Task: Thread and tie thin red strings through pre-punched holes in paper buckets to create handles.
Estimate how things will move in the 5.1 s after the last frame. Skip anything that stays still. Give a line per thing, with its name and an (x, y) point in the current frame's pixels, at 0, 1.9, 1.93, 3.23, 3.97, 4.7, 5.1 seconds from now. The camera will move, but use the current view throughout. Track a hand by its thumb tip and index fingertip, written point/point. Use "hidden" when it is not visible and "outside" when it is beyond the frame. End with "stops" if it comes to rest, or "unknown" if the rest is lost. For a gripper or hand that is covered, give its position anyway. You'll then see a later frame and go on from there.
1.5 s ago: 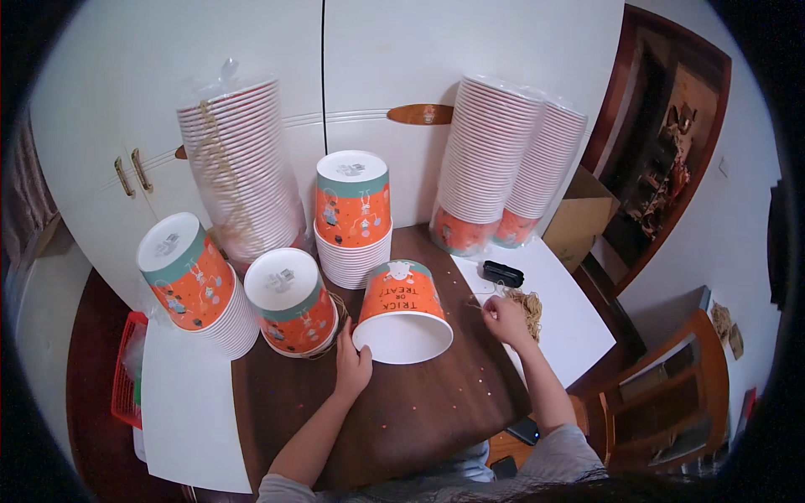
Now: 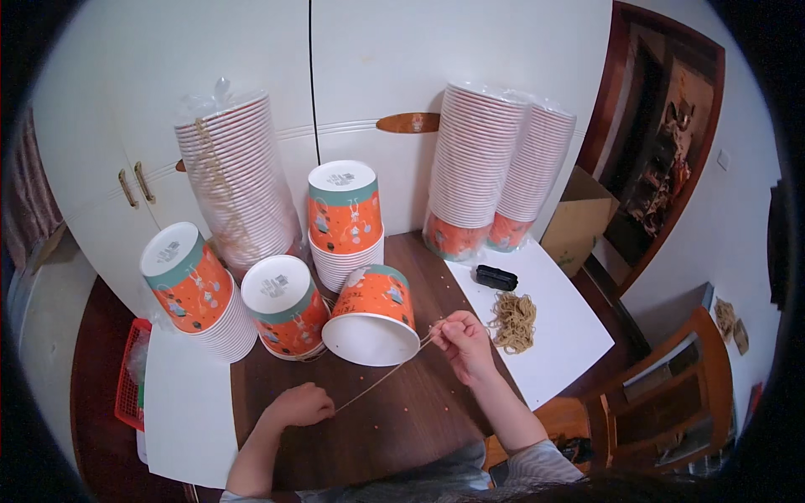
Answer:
orange trick-or-treat paper bucket: (372, 316) (372, 316) (372, 316) (381, 311) (394, 305) (398, 305) (408, 305)
thin twine string: (384, 377) (334, 399) (334, 399) (348, 397) (350, 395) (349, 396) (366, 387)
left hand: (332, 410)/(332, 410) (412, 356)/(402, 351) (412, 356)/(402, 351) (427, 353)/(414, 334) (416, 358)/(409, 344) (413, 360)/(410, 350) (404, 354)/(406, 354)
right hand: (450, 323)/(452, 318) (417, 356)/(412, 350) (417, 356)/(412, 350) (431, 339)/(430, 334) (422, 347)/(426, 335) stops

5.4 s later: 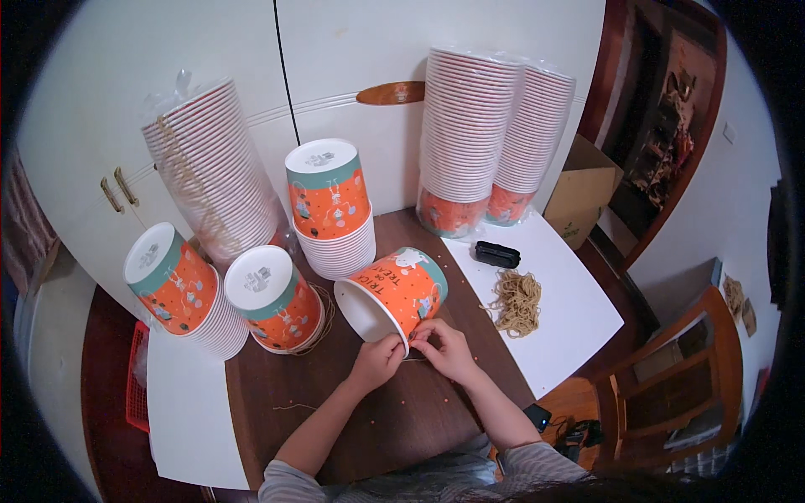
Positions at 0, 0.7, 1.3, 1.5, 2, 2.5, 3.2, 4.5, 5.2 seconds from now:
orange trick-or-treat paper bucket: (390, 296) (386, 299) (344, 325) (336, 330) (343, 323) stops
thin twine string: (358, 381) (374, 391) (384, 387) (386, 383) (404, 324) (417, 351) (408, 347) (409, 360) (410, 360)
left hand: (402, 345)/(399, 346) (385, 332)/(389, 335) (369, 311)/(377, 316) (359, 304)/(366, 305) (382, 312)/(385, 309) (392, 330)/(394, 326) (379, 331)/(378, 329) (374, 347)/(363, 342) (374, 350)/(369, 348)
right hand: (414, 343)/(418, 330) (401, 359)/(412, 338) (399, 330)/(407, 304) (386, 321)/(388, 300) (409, 317)/(408, 304) (414, 321)/(405, 314) (405, 333)/(399, 328) (381, 338)/(384, 334) (384, 337)/(386, 333)

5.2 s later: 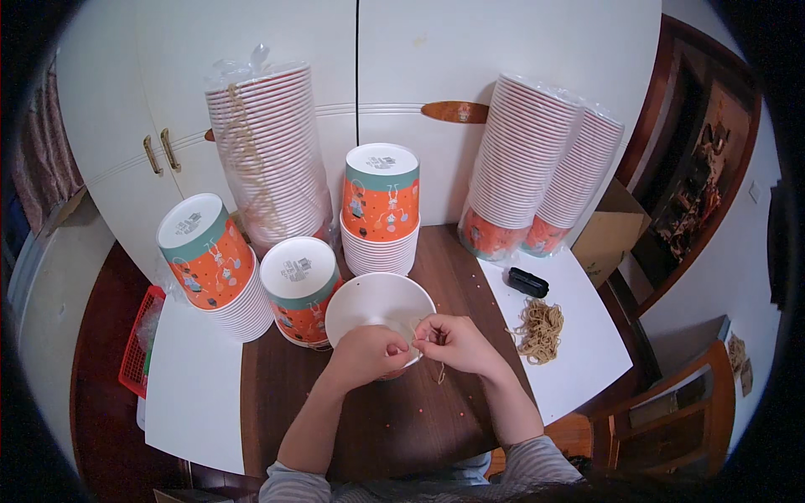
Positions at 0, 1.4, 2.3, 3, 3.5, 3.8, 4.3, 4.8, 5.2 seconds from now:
thin twine string: (439, 370) (440, 370) (446, 365) (435, 354) (438, 363) (444, 364) stops
left hand: (407, 355)/(400, 352) (407, 347)/(409, 336) (406, 343)/(408, 318) (409, 341)/(407, 330) (413, 352)/(411, 344) (412, 344)/(408, 343) (410, 344)/(407, 344) (410, 345)/(403, 337) (407, 341)/(401, 333)
right hand: (418, 344)/(421, 341) (421, 343)/(425, 339) (429, 340)/(433, 328) (424, 346)/(417, 336) stops

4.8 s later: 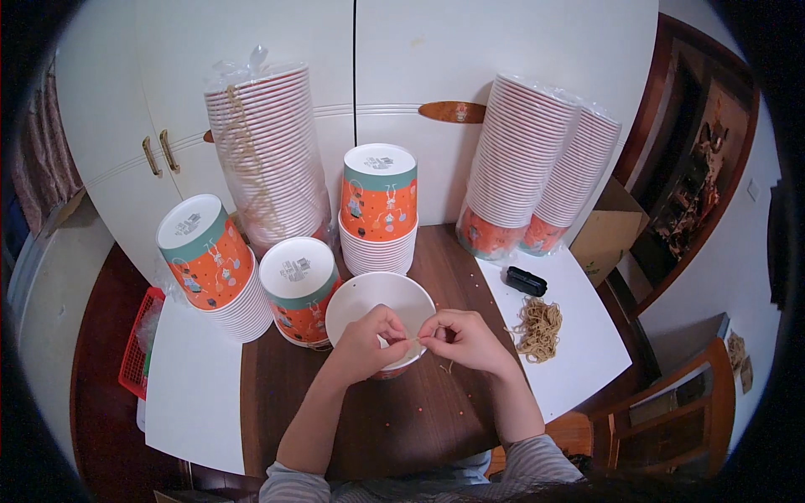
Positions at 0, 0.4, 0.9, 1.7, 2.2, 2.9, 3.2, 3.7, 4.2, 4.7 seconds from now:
thin twine string: (444, 363) (443, 366) (445, 367) (447, 367) (446, 367) (442, 365) (440, 366) (437, 369) (429, 370) (427, 370)
left hand: (409, 344)/(402, 336) (406, 340)/(401, 332) (405, 339)/(402, 334) (412, 343)/(408, 322) (407, 342)/(406, 318) (416, 346)/(413, 344) (410, 344)/(408, 343) (402, 336)/(400, 333) (392, 325)/(389, 323) (393, 323)/(388, 323)

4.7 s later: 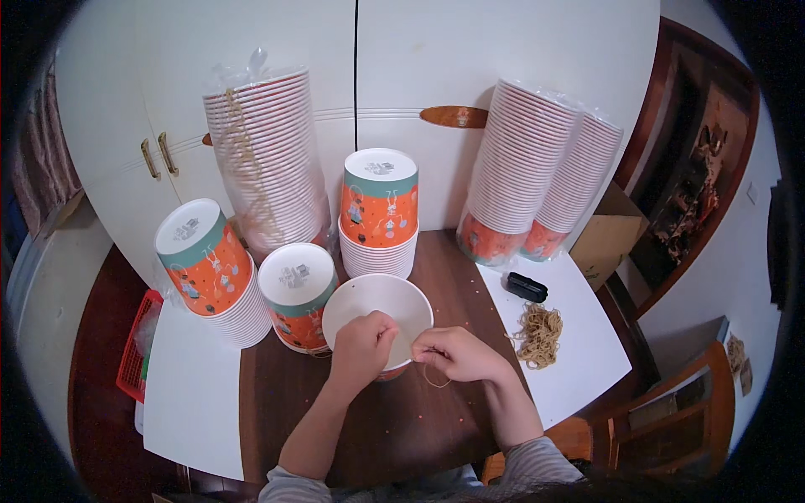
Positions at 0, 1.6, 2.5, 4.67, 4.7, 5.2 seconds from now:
orange trick-or-treat paper bucket: (377, 327) (389, 340) (395, 336) (396, 389) (398, 389) (411, 366)
thin twine string: (428, 377) (407, 429) (405, 441) (462, 365) (463, 364) (449, 392)
left hand: (393, 331)/(389, 330) (407, 409)/(407, 405) (406, 389)/(407, 388) (411, 347)/(411, 335) (411, 346)/(411, 335) (397, 347)/(406, 342)
right hand: (422, 359)/(420, 355) (410, 439)/(407, 436) (413, 464)/(410, 457) (452, 331)/(446, 327) (454, 330)/(447, 326) (454, 359)/(443, 347)

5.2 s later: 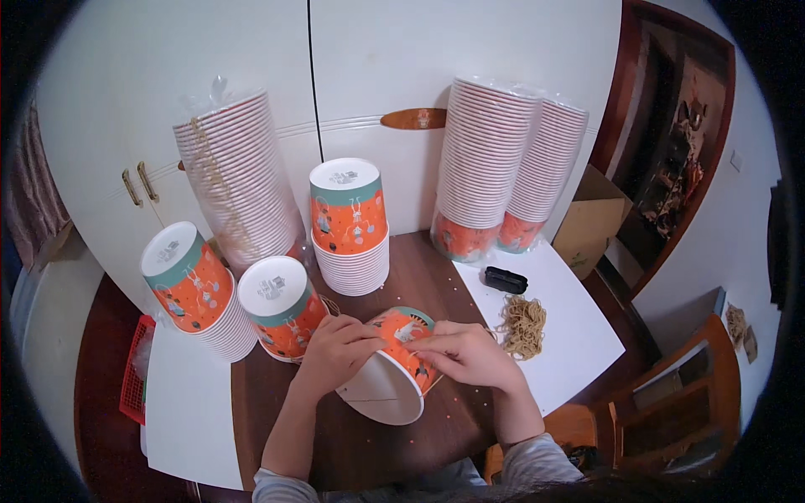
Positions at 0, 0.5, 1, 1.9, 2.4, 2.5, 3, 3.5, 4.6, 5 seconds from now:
orange trick-or-treat paper bucket: (390, 366) (385, 363) (376, 353) stops
thin twine string: (425, 389) (425, 370) (409, 387) (403, 357) (405, 353) (405, 353) (405, 352) (398, 354) (399, 347) (405, 346)
left hand: (373, 348)/(381, 343) (364, 345)/(372, 340) (352, 340)/(358, 334) stops
right hand: (427, 355)/(416, 344) (431, 348)/(410, 338) (409, 348)/(395, 340) (406, 353)/(403, 346) (407, 359)/(401, 346) (407, 359)/(401, 347) (405, 356)/(400, 347) (400, 354)/(395, 347) (396, 353)/(391, 336) (399, 350)/(400, 337)

